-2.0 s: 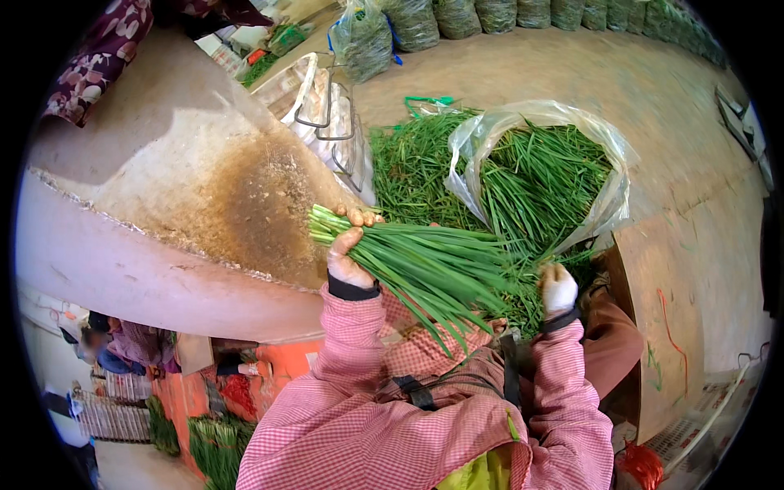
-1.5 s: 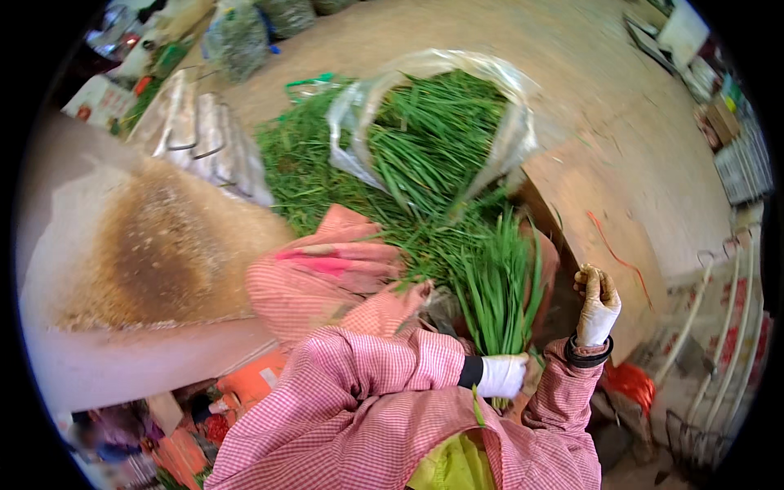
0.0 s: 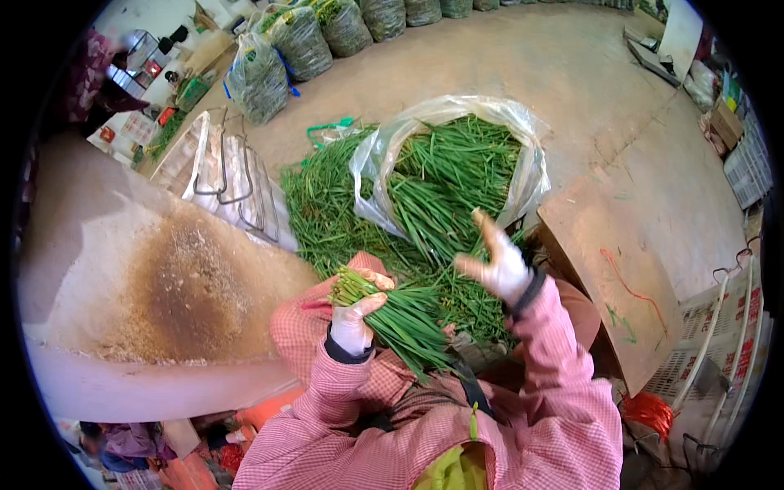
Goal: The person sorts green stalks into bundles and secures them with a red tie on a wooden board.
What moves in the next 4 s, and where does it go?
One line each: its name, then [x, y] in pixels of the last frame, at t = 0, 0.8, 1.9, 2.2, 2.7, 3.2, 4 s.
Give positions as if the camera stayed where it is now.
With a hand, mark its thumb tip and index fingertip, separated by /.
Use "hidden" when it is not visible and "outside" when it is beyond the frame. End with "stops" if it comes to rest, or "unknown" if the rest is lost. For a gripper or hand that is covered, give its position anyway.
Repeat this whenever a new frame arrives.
bundle of trimmed green stalks: [398, 316] [627, 297] [589, 244] stops
bunch of untrimmed green stalks: hidden hidden hidden [428, 202] [440, 205] [443, 198] [460, 192]
clear plastic bag of green stalks: [453, 174] [453, 174] [438, 184] [449, 169] stops
left hand: [384, 301]/[374, 278] [423, 230]/[415, 217] [326, 225]/[323, 221] [356, 209]/[328, 208] [434, 201]/[412, 204] [443, 203]/[436, 191] [457, 230]/[424, 215]
right hand: [456, 266]/[480, 213] [622, 292]/[630, 289] [426, 223]/[429, 191] [435, 219]/[440, 204] [451, 231]/[455, 213] [434, 203]/[459, 166] [461, 176]/[465, 171]

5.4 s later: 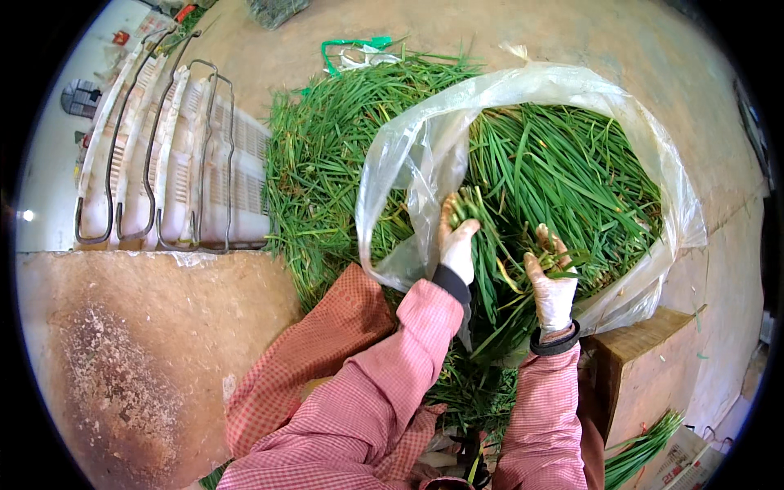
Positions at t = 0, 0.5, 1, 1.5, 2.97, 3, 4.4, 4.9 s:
bunch of untrimmed green stalks: [502, 269] [506, 286] [500, 296] [533, 318] [367, 476] [324, 474] [348, 469] [346, 478]
left hand: [475, 224]/[457, 206] [509, 275]/[512, 247] [498, 282]/[506, 258] [479, 267]/[501, 235] outside/[400, 485] outside/[375, 487] outside outside/[303, 480]
right hand: [529, 257]/[546, 231] [491, 282]/[516, 232] [492, 284]/[511, 246] [564, 293]/[574, 282] outside outside [449, 391]/[449, 390] [426, 471]/[466, 413]

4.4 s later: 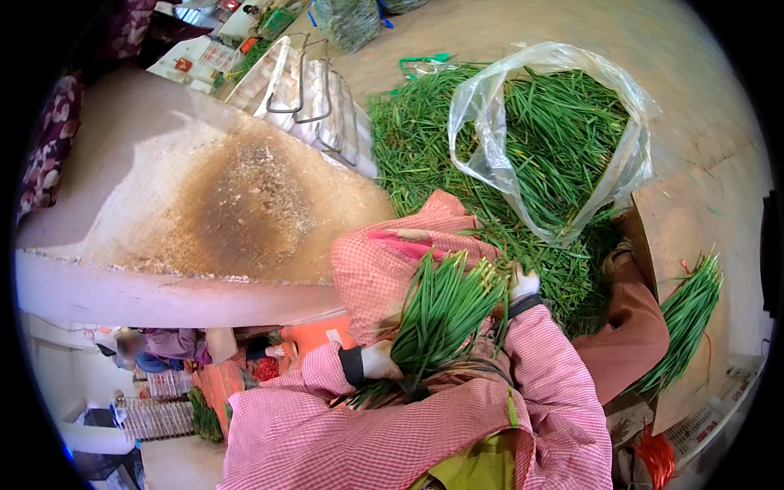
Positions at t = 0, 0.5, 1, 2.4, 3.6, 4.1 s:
bunch of untrimmed green stalks: [439, 316] [446, 272] [450, 199] [407, 189] [429, 207] [441, 261]
left hand: [407, 375]/[425, 353] [386, 314]/[407, 284] [400, 167]/[454, 150] [354, 168]/[396, 129] [372, 188]/[412, 168] [393, 226]/[431, 210]
right hand: [519, 256]/[519, 264] [509, 271]/[529, 218] [575, 261]/[587, 254] [488, 237]/[497, 227] [529, 258]/[562, 209] [533, 248]/[533, 251]

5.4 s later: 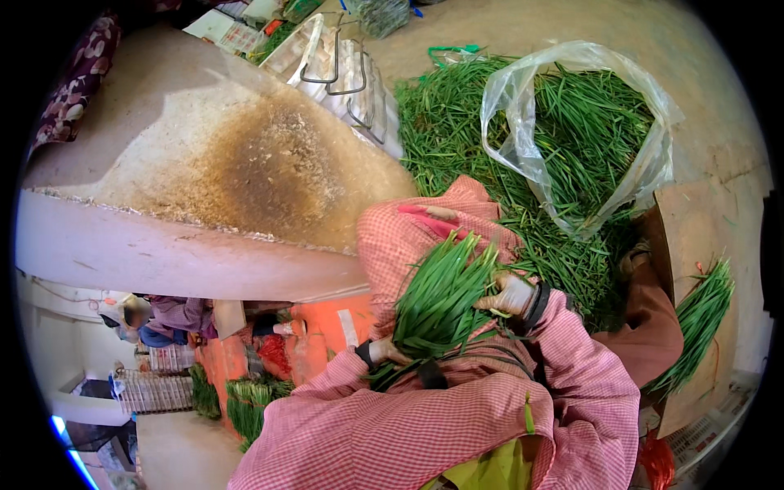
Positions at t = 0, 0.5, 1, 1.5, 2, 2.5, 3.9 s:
left hand: [420, 354]/[436, 346] [414, 359]/[430, 351] [412, 361]/[428, 352] [408, 363]/[423, 354] [401, 363]/[416, 354] [400, 363]/[414, 354] [408, 362]/[421, 347]
right hand: [479, 297]/[475, 279] [570, 252]/[563, 253] [526, 261]/[522, 266] [474, 295]/[487, 264] [488, 298]/[488, 280] [535, 268]/[535, 262] [498, 279]/[506, 254]

